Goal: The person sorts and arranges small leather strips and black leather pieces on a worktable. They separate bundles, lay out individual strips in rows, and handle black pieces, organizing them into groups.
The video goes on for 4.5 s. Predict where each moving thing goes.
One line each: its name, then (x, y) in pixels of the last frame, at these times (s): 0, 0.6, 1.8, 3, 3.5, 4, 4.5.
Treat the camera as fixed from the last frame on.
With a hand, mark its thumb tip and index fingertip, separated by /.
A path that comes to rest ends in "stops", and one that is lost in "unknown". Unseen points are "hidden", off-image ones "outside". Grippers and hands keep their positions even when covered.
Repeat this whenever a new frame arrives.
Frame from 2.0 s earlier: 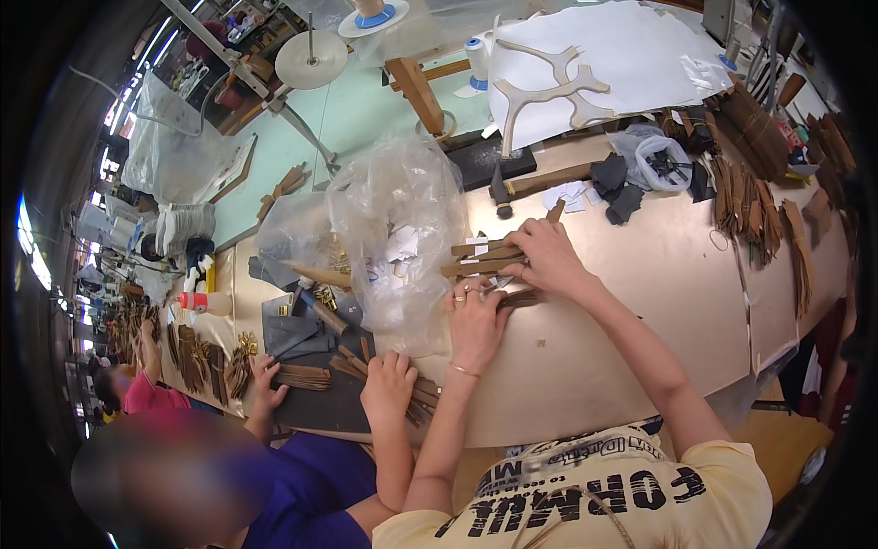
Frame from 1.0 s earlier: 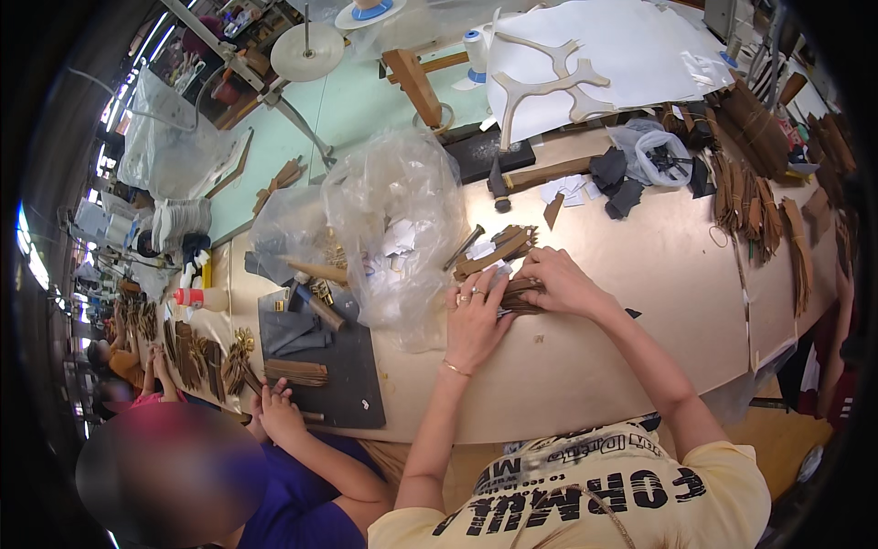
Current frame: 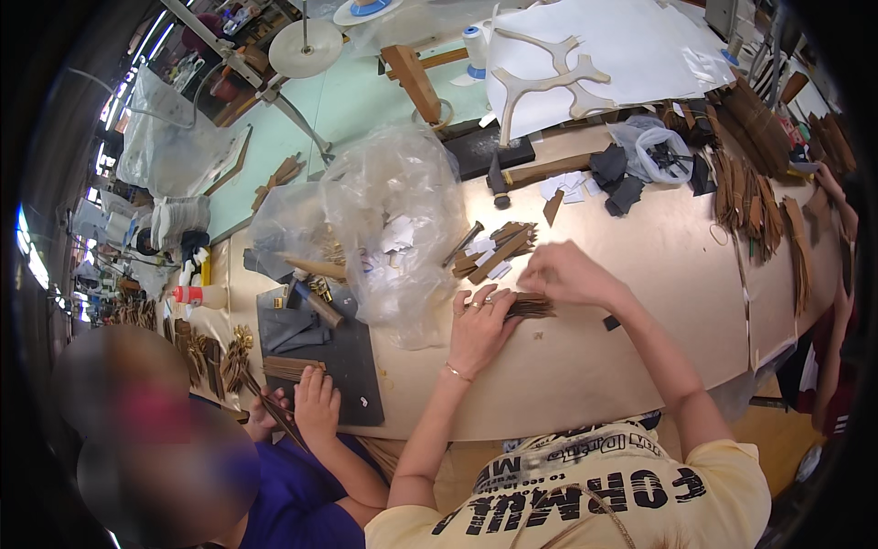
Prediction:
small bunch of brown leather strips: (497, 250) (493, 255) (507, 267) stops
left hand: (518, 317)/(514, 295) (529, 321)/(522, 300) (535, 329)/(524, 306) (535, 333)/(524, 311) (534, 332)/(521, 305) (529, 338)/(507, 301) (529, 333)/(504, 286)
right hand: (527, 290)/(522, 281) (515, 270)/(512, 239) (555, 267)/(554, 265) (568, 242)/(569, 232) (531, 289)/(529, 279) (530, 292)/(534, 293) (534, 304)/(530, 303)

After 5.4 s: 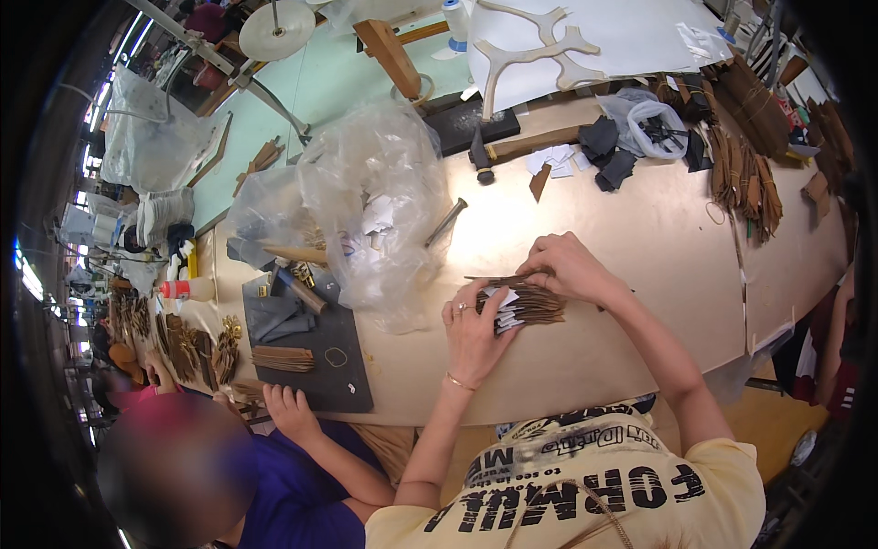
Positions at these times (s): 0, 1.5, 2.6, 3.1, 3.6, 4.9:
left hand: (516, 326)/(501, 290) (518, 321)/(505, 268) (517, 319)/(506, 271) (520, 321)/(506, 256) (513, 329)/(480, 248) (522, 336)/(500, 295)
right hand: (533, 283)/(526, 275) (545, 284)/(544, 273) (529, 284)/(533, 277) (597, 243)/(601, 226) (528, 297)/(516, 286) (533, 288)/(531, 274)

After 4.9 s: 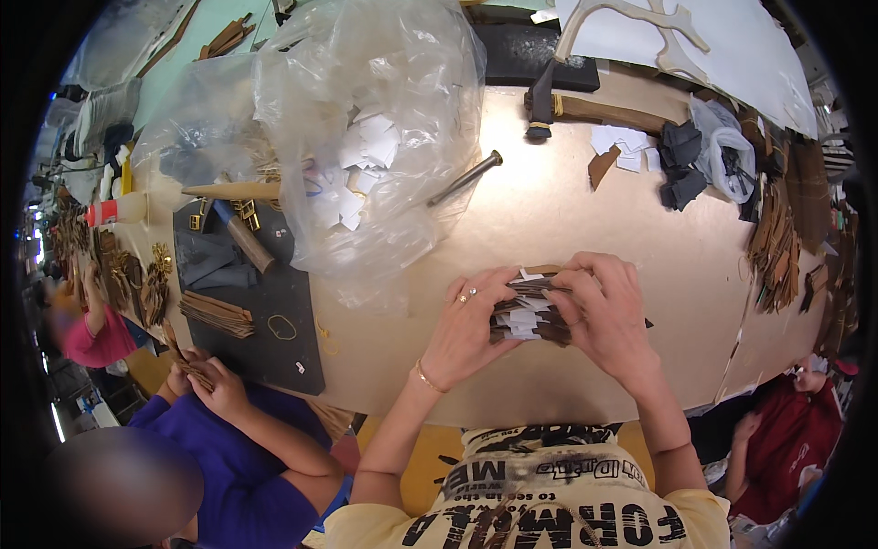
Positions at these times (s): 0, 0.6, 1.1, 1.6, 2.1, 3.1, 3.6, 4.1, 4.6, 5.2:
stack of brown leather strips with white tabs: (532, 306) (529, 306) (540, 307) (535, 306) (543, 315) (509, 319) (461, 304) (524, 319) (532, 360) (576, 403)
rubber band: (746, 271) (746, 271) (746, 271) (746, 271) (746, 271) (746, 271) (746, 271) (719, 255) (644, 345) hidden
left hand: (519, 337)/(512, 292) (516, 339)/(515, 303) (513, 336)/(514, 307) (514, 331)/(510, 303) (528, 326)/(543, 256) (480, 330)/(521, 298) (432, 317)/(470, 284) (498, 336)/(540, 303) (505, 386)/(555, 329) (555, 430)/(589, 384)
right hand: (557, 299)/(562, 282) (564, 302)/(558, 282) (557, 338)/(565, 245) (557, 332)/(554, 280) (547, 334)/(545, 284) (610, 306)/(615, 260) (682, 229)/(689, 232) (720, 255)/(720, 252) (626, 333)/(634, 315) (625, 419)/(574, 327)

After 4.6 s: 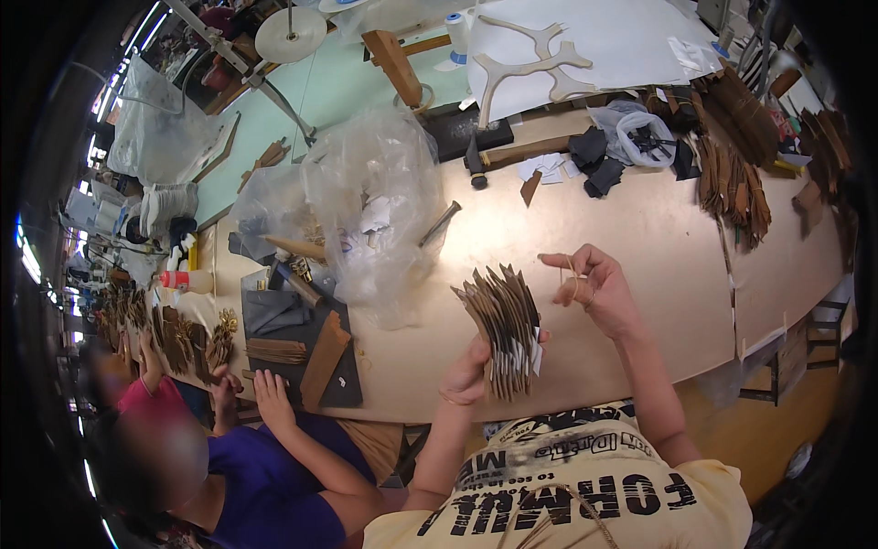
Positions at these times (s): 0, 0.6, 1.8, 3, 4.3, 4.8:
stack of brown leather strips with white tabs: (505, 329) (543, 351) (516, 330) (511, 326) (390, 358) (388, 365)
rubber band: (568, 279) hidden (584, 269) (510, 331) hidden hidden
left hand: (478, 341)/(526, 311) (528, 373)/(561, 344) (531, 363)/(529, 315) (531, 342)/(503, 303) (423, 342)/(379, 329) (526, 346)/(504, 327)
right hand: (564, 284)/(573, 273) (578, 342)/(528, 296) (580, 260)/(582, 226) (555, 414)/(550, 400) (730, 242)/(736, 235) (708, 182)/(717, 188)

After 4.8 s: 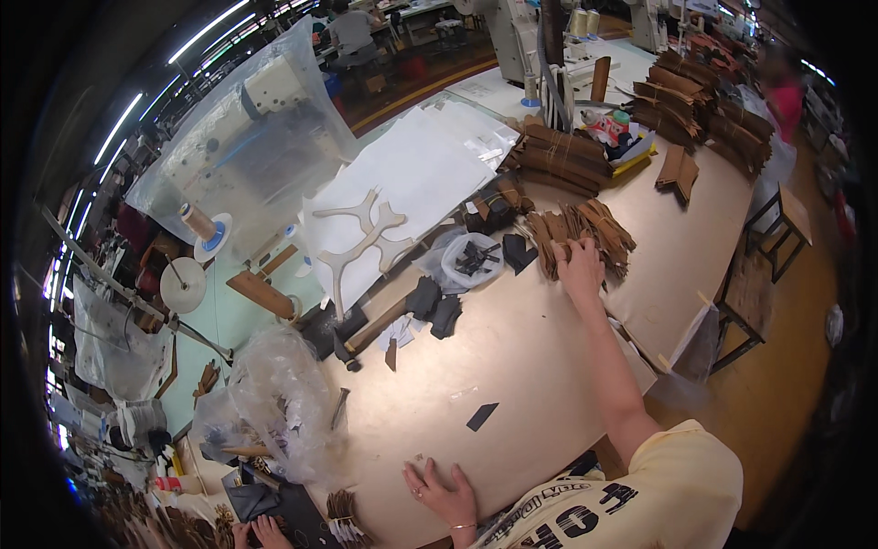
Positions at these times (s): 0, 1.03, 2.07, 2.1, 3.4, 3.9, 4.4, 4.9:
small black leather piece: (481, 416) (481, 416) (481, 416) (481, 416) (485, 412) (545, 340) (540, 346) (540, 346)
bundle of brown leather strips: (571, 239) (431, 439) (480, 481) (481, 485) (410, 483) (423, 468) (455, 453) (464, 465)
left hand: (455, 470)/(429, 463) (419, 438)/(448, 412) (480, 486)/(486, 488) (487, 492)/(494, 492) (418, 479)/(427, 462) (425, 467)/(449, 460) (473, 468)/(441, 450) (443, 470)/(427, 443)
right hand: (554, 248)/(570, 244) (462, 444)/(449, 424) (493, 347)/(497, 346) (514, 315)/(516, 316) (498, 405)/(502, 388) (555, 318)/(565, 308) (455, 472)/(448, 438) (455, 476)/(441, 455)

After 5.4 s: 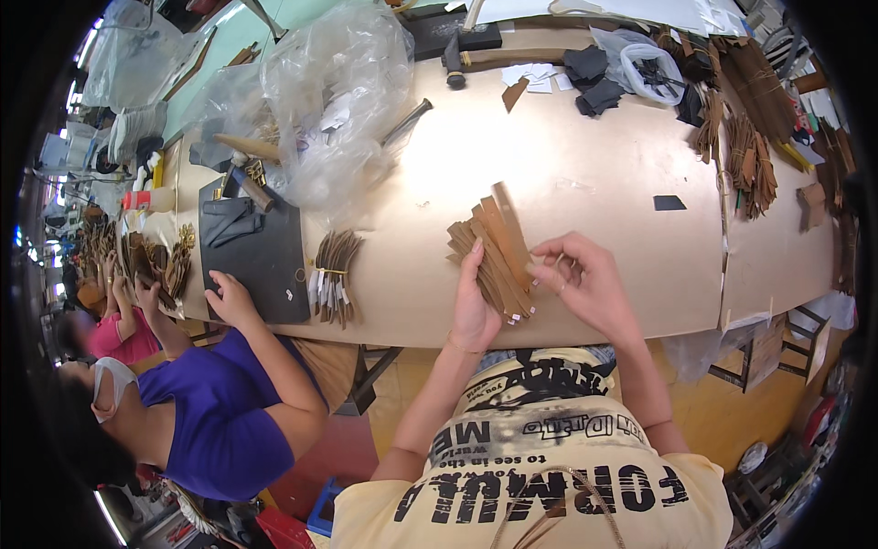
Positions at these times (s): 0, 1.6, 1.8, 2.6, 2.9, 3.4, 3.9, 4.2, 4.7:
bundle of brown leather strips: (497, 255) (487, 269) (483, 255) (467, 273) (457, 278) (430, 256) (454, 226) (454, 224) (450, 231)
single brown leather strip: hidden hidden hidden hidden hidden (567, 260) (581, 241) (576, 240) (573, 244)
left hand: (472, 243)/(498, 231) (508, 260)/(492, 236) (507, 251)/(495, 229) (490, 265)/(483, 249) (488, 273)/(476, 261) (449, 242)/(445, 237) (473, 224)/(453, 212) (473, 220)/(461, 209) (471, 223)/(469, 224)

